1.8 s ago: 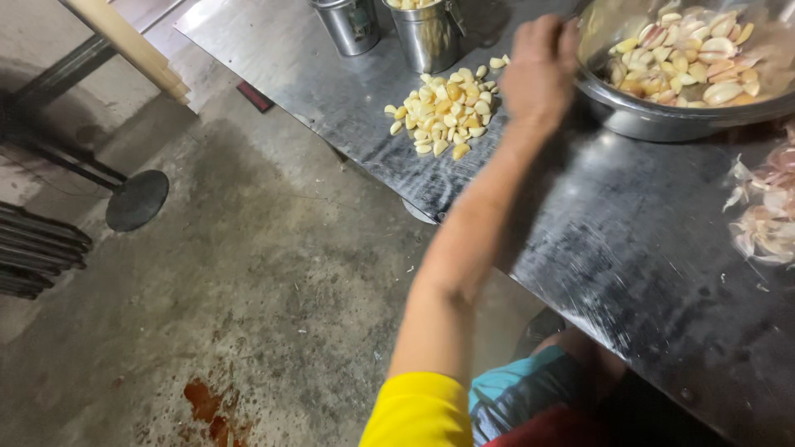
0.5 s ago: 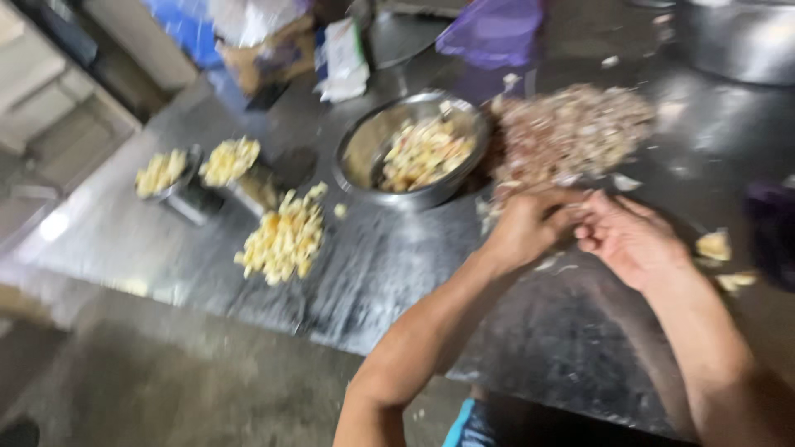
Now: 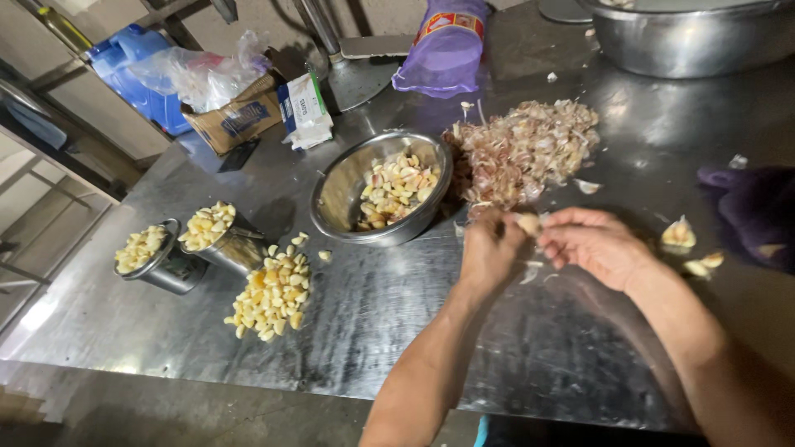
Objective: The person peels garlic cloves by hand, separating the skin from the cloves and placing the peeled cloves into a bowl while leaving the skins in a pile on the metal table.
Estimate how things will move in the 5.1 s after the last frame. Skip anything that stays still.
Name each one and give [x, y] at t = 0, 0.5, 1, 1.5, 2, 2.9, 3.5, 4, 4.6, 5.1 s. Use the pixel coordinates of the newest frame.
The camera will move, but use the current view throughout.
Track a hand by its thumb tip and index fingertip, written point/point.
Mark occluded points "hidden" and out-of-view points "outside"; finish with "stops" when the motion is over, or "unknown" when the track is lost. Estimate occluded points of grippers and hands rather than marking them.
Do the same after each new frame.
slender garlic clove: [529, 223] [566, 224] [567, 206] [546, 214] [538, 210] [553, 227] [551, 226] [564, 220] [564, 216] [590, 222]
left hand: [517, 224]/[515, 223] [525, 216]/[530, 219] [559, 223]/[560, 204] [561, 232]/[565, 225] [546, 229]/[549, 223] [535, 229]/[540, 229] [537, 234]/[539, 231] [525, 226]/[530, 214] [525, 230]/[533, 230] [524, 203]/[546, 207]
right hand: [553, 228]/[543, 226] [575, 215]/[556, 212] [580, 205]/[571, 197] [570, 217]/[564, 213] [571, 228]/[556, 221] [559, 235]/[548, 219] [555, 234]/[546, 217] [571, 228]/[559, 212] [578, 220]/[564, 207] [566, 237]/[556, 220]

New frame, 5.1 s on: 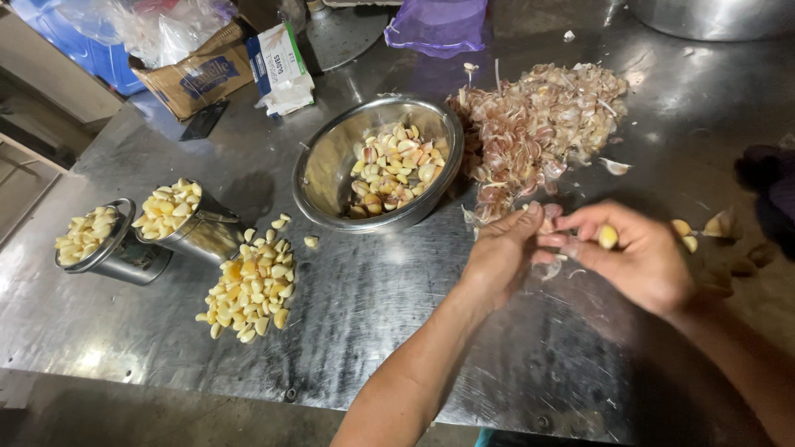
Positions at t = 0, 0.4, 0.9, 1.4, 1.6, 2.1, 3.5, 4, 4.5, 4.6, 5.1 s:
slender garlic clove: [607, 236] [611, 244] [617, 247] [611, 244] [572, 234] hidden [661, 219] [640, 239] [619, 259] [616, 259] [602, 263]
yellowish garlic clove: hidden hidden hidden hidden hidden [670, 230] hidden [635, 249] [575, 239] [580, 238] [574, 249]
left hand: [535, 210]/[558, 215] [549, 220]/[562, 227] [564, 242]/[569, 232] [556, 248]/[562, 248] [520, 230]/[524, 227] [547, 247]/[550, 248] [510, 229]/[509, 217] [510, 224]/[511, 217] [575, 252]/[574, 232] [572, 249]/[570, 232] [559, 252]/[570, 245]
right hand: [577, 250]/[568, 230] [573, 248]/[565, 227] [578, 244]/[578, 222] [579, 254]/[575, 240] [578, 244]/[565, 226] [567, 248]/[557, 229] [654, 191]/[633, 195] [631, 246]/[632, 243] [595, 239]/[575, 234] [591, 250]/[569, 234] [591, 245]/[573, 242]

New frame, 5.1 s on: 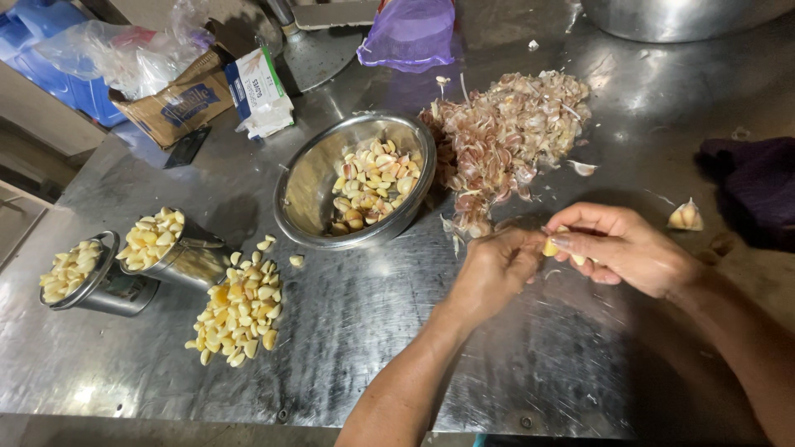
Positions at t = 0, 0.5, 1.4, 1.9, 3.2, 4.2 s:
slender garlic clove: [579, 258] [582, 257] [558, 256] [577, 234] hidden hidden
yellowish garlic clove: [550, 247] [546, 235] [543, 236] [543, 230] [572, 227] [552, 271]
left hand: [535, 252]/[546, 243] [527, 237]/[536, 238] [529, 242]/[534, 242] [542, 242]/[538, 236] [501, 222]/[505, 221] [543, 230]/[555, 254]
right hand: [567, 242]/[550, 240] [562, 240]/[537, 229] [556, 240]/[531, 229] [555, 245]/[540, 226] [550, 240]/[541, 230] [572, 247]/[565, 242]

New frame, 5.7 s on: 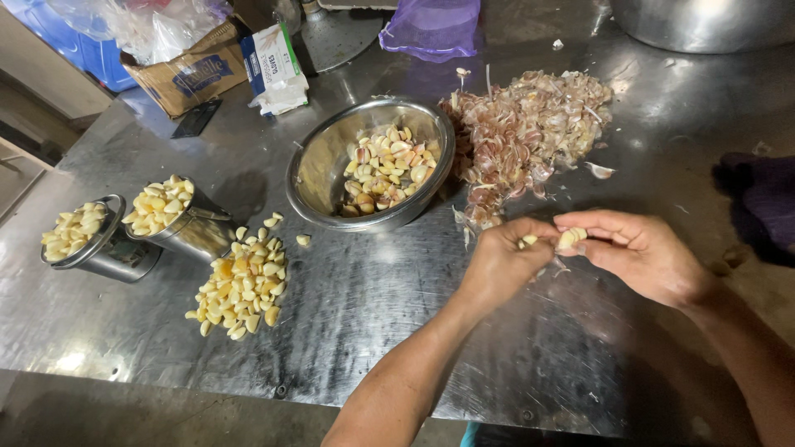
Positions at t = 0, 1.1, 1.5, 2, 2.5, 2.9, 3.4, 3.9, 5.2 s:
yellowish garlic clove: [528, 241] [525, 240] [526, 241] [526, 235] [538, 245] [540, 244] [543, 242] [515, 226] hidden
left hand: [550, 244]/[558, 236] [551, 244]/[554, 239] [547, 239]/[550, 236] [535, 241]/[539, 242] [561, 244]/[559, 218] [533, 223]/[541, 221] [554, 242]/[558, 228] [521, 226]/[531, 225] [520, 226]/[524, 219]
right hand: [581, 251]/[560, 226] [588, 234]/[579, 223] [565, 249]/[561, 237] [576, 247]/[561, 225] [583, 228]/[564, 229] [584, 245]/[565, 221] [570, 241]/[570, 214] [582, 238]/[575, 205] [579, 243]/[571, 210]

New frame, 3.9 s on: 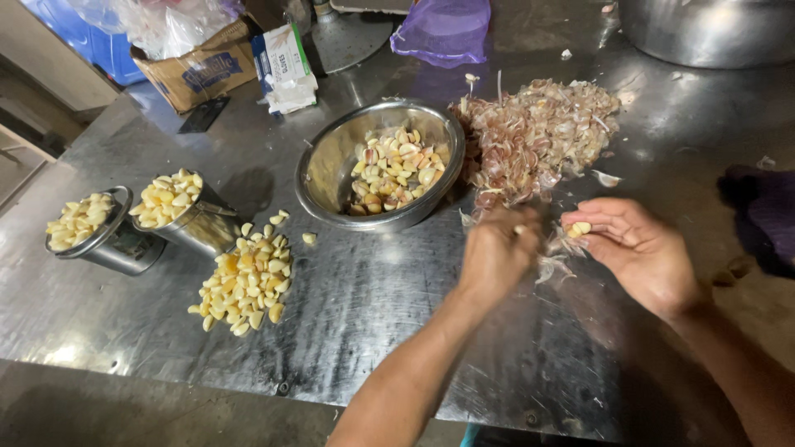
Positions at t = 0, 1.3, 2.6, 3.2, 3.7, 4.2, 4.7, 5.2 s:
yellowish garlic clove: [519, 230] hidden [541, 246] [542, 247] [534, 236] [531, 235] [534, 238] [527, 237]
left hand: [525, 230]/[535, 230] [524, 230]/[528, 223] [556, 248]/[562, 233] [548, 244]/[552, 241] [552, 235]/[553, 221] [547, 236]/[551, 230] [553, 238]/[555, 229] [546, 238]/[549, 239]
right hand: [585, 243]/[579, 211] [582, 248]/[576, 215] [571, 245]/[580, 193] [567, 248]/[575, 197] [574, 240]/[572, 210] [585, 240]/[566, 227] [581, 237]/[563, 224] [576, 241]/[555, 229]

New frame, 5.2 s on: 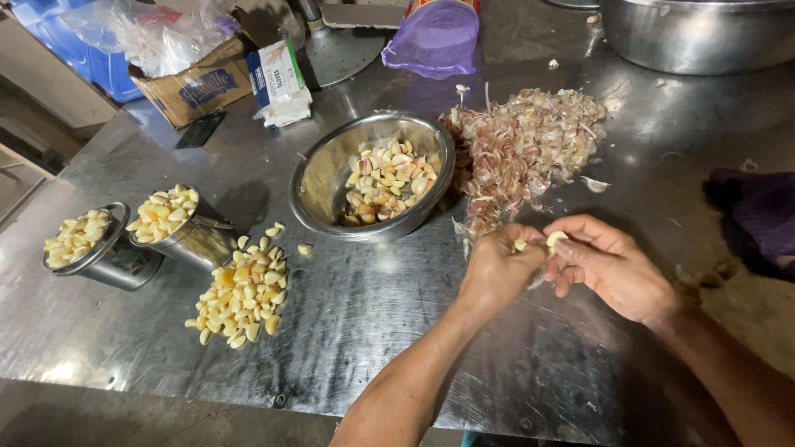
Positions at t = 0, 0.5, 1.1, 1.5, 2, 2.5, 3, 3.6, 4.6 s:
pale garlic clove: [556, 238] [567, 254] [559, 243] [575, 253] [561, 244] [585, 259] [573, 246] [551, 258] [562, 243]
left hand: [538, 245]/[541, 246] [532, 243]/[536, 242] [537, 240]/[543, 243] [544, 252]/[548, 253] [526, 245]/[527, 234] [539, 241]/[546, 239] [554, 253]/[557, 240] [544, 242]/[549, 245] [549, 247]/[552, 237]
right hand: [568, 248]/[547, 237] [576, 243]/[552, 237] [572, 253]/[562, 246] [557, 267]/[550, 251] [578, 245]/[555, 241] [577, 236]/[562, 249] [583, 256]/[558, 220] [580, 254]/[556, 227] [569, 258]/[556, 236]

